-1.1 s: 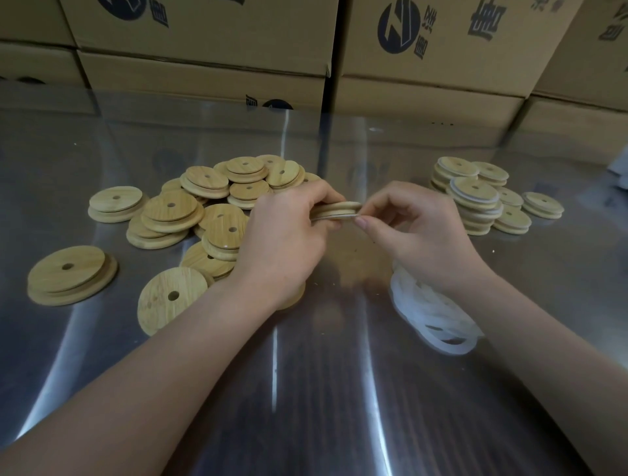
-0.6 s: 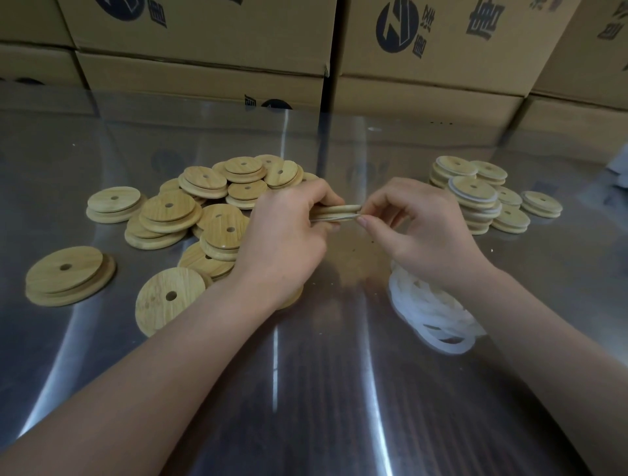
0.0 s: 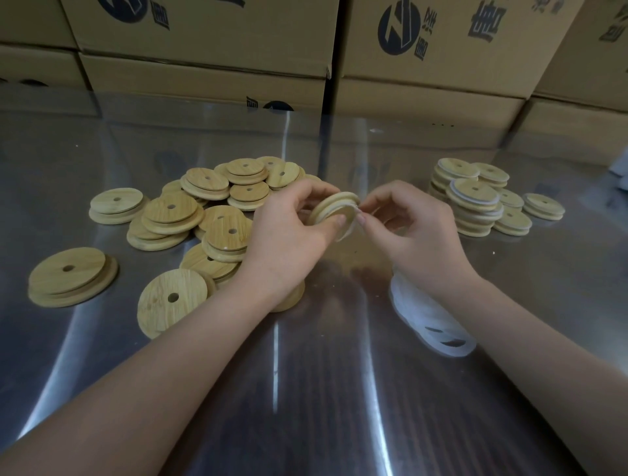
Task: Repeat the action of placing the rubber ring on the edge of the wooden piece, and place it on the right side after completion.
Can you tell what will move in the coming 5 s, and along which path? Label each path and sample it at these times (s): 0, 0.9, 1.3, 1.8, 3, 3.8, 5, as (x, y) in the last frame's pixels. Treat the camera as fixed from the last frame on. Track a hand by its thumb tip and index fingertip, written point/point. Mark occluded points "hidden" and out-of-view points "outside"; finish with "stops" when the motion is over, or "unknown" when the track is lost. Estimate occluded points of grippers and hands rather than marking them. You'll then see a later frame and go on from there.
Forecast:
round wooden lid with hole: (334, 212) (332, 208) (335, 208) (345, 218) (345, 219) (341, 220) (343, 230)
translucent white rubber ring: (346, 208) (345, 213) (348, 201) (353, 202) (356, 201) (360, 200) (369, 228)
left hand: (345, 216)/(346, 194) (330, 217)/(344, 196) (343, 212)/(342, 196) (355, 212)/(358, 196) (350, 216)/(356, 201) (346, 210)/(348, 199) (346, 217)/(347, 211)
right hand: (359, 215)/(364, 212) (364, 215)/(365, 214) (361, 208)/(365, 201) (367, 199)/(368, 203) (365, 198)/(366, 200) (368, 196)/(373, 202) (363, 204)/(368, 211)

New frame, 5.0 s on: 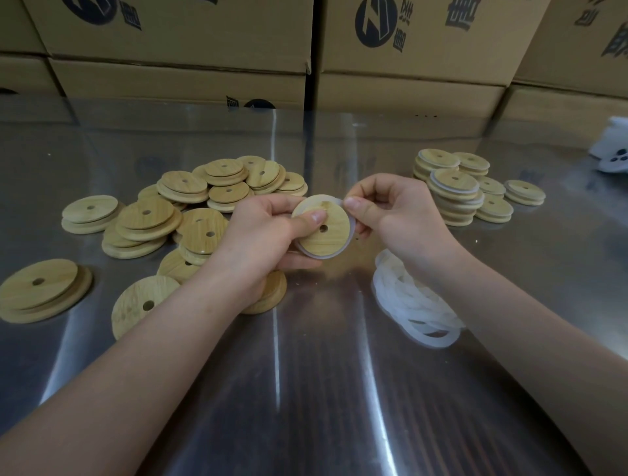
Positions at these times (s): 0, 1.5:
round wooden lid with hole: (323, 227) (428, 156)
translucent white rubber ring: (348, 224) (426, 172)
right hand: (342, 200)/(345, 206) (450, 147)/(451, 135)

